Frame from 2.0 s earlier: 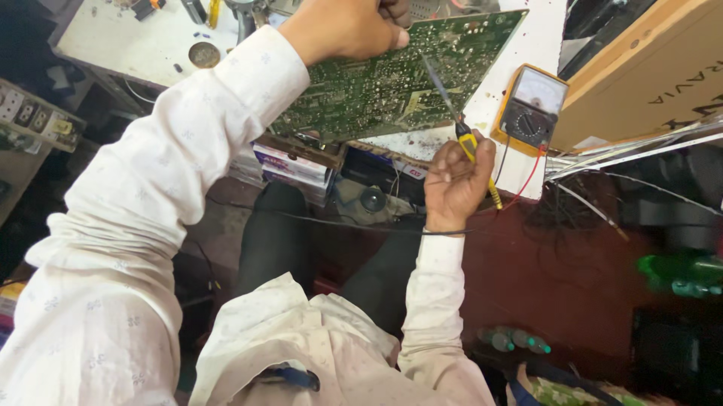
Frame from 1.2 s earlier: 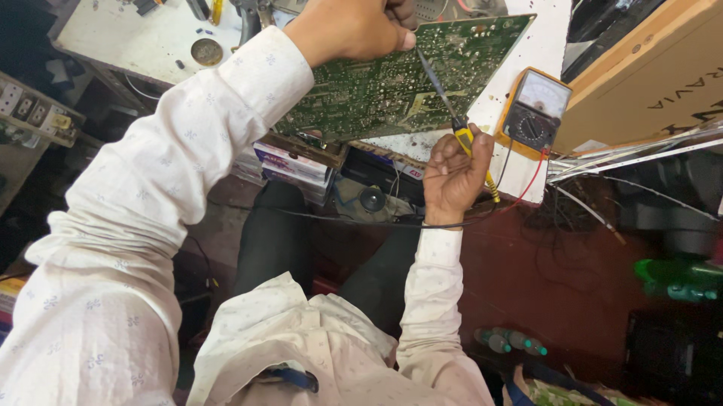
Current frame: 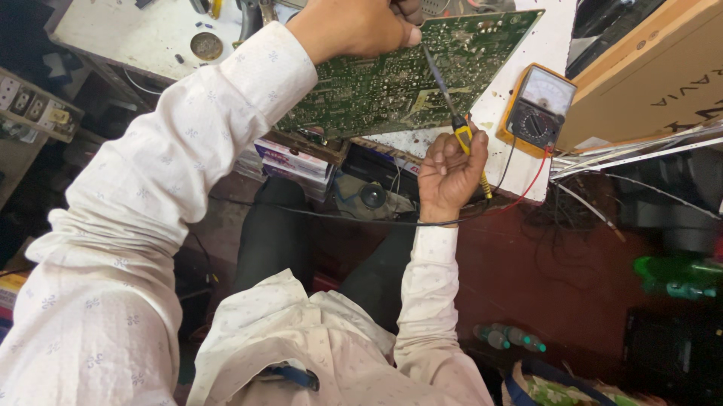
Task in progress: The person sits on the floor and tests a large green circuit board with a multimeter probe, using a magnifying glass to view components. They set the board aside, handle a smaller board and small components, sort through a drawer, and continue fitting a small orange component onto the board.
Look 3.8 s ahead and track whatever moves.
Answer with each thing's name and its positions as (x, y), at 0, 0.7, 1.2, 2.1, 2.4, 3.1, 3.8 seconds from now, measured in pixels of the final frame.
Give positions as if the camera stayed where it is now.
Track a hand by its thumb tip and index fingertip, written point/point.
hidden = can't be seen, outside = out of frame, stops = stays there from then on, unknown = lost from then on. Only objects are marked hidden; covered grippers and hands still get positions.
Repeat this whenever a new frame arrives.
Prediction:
right hand: (486, 138)/(468, 123) (482, 139)/(466, 128) (485, 147)/(468, 138) (470, 143)/(462, 129) (473, 143)/(461, 130) (466, 136)/(448, 143) (475, 145)/(460, 130)

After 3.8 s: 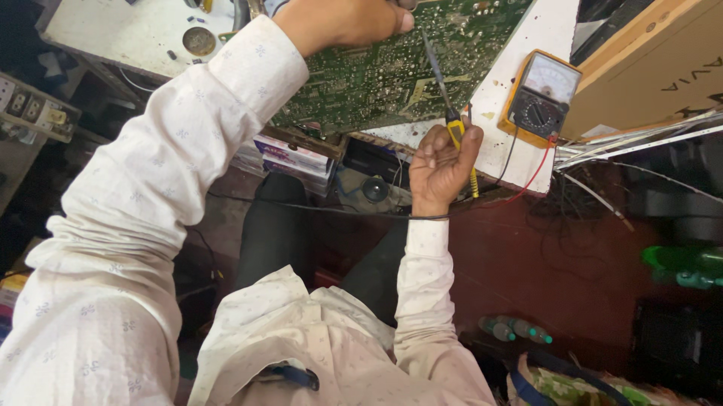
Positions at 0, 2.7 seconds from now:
yellow soldering iron: (454, 126) (420, 128)
right hand: (478, 134)/(462, 119) (418, 143)/(429, 133)

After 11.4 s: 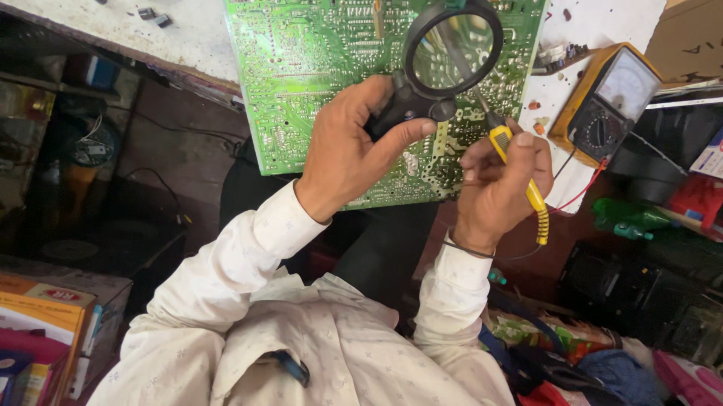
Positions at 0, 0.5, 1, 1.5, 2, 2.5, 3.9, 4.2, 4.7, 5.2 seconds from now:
yellow soldering iron: (499, 135) (496, 127) (498, 123) (504, 125) (504, 122) (504, 120) (531, 226) (520, 232) (131, 140) outside
black magnifying glass: (430, 81) (430, 82) (431, 82) (430, 82) (431, 82) (431, 83) (425, 94) (422, 106) (43, 181) outside
left hand: (432, 128)/(382, 117) (430, 129)/(382, 118) (431, 128)/(378, 120) (431, 129)/(379, 121) (431, 129)/(379, 121) (431, 128)/(379, 120) (427, 136)/(371, 128) (419, 153)/(378, 136) (101, 213)/(83, 195) (6, 262)/outside
right hand: (530, 138)/(508, 131) (527, 127)/(502, 121) (532, 125)/(509, 118) (537, 129)/(512, 120) (537, 126)/(511, 117) (537, 125)/(510, 117) (548, 232)/(528, 230) (536, 236)/(519, 233) (142, 133)/(137, 99) outside

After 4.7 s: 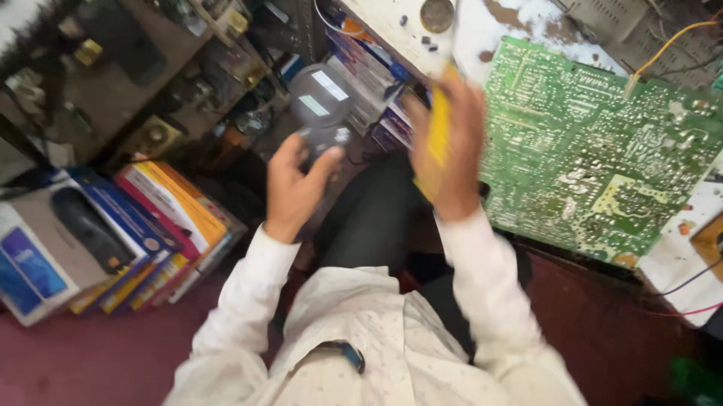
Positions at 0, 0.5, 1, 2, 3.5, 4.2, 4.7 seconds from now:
yellow soldering iron: (441, 107) outside outside (316, 8) (477, 58) (703, 290) (679, 213)
black magnifying glass: (321, 120) (248, 127) (430, 49) (205, 122) (302, 114) (629, 159) (634, 157)
left hand: (340, 155)/(332, 139) (273, 161)/(264, 151) (482, 8)/(465, 24) (230, 152)/(226, 142) (316, 152)/(312, 140) (597, 191)/(591, 169) (601, 192)/(595, 168)
right hand: (418, 110)/(443, 86) outside (461, 249)/(459, 237) (330, 18)/(333, 23) (515, 68)/(501, 71) (721, 326)/(708, 324) (692, 244)/(677, 258)

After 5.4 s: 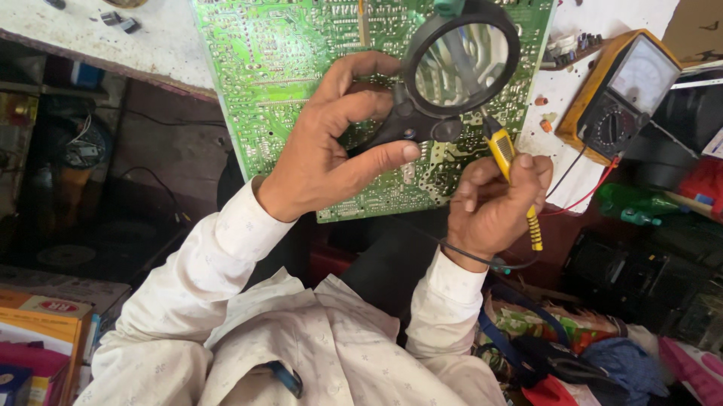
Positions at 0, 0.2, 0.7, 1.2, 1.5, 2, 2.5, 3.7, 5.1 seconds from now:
yellow soldering iron: (499, 139) (496, 136) (492, 135) (491, 135) (498, 142) (489, 145) (485, 146) (494, 200) outside
black magnifying glass: (434, 97) (433, 96) (433, 96) (433, 96) (432, 96) (431, 97) (430, 98) (385, 117) hidden
left hand: (412, 159)/(400, 119) (411, 159)/(403, 117) (411, 156)/(402, 120) (410, 157)/(405, 119) (410, 159)/(406, 119) (410, 157)/(405, 117) (409, 159)/(398, 118) (354, 174)/(341, 142) unknown
right hand: (532, 159)/(521, 170) (528, 157)/(519, 171) (525, 154)/(516, 163) (524, 155)/(509, 162) (528, 163)/(515, 168) (519, 161)/(516, 175) (509, 169)/(509, 181) (525, 218)/(508, 211) (269, 257)/(260, 248)

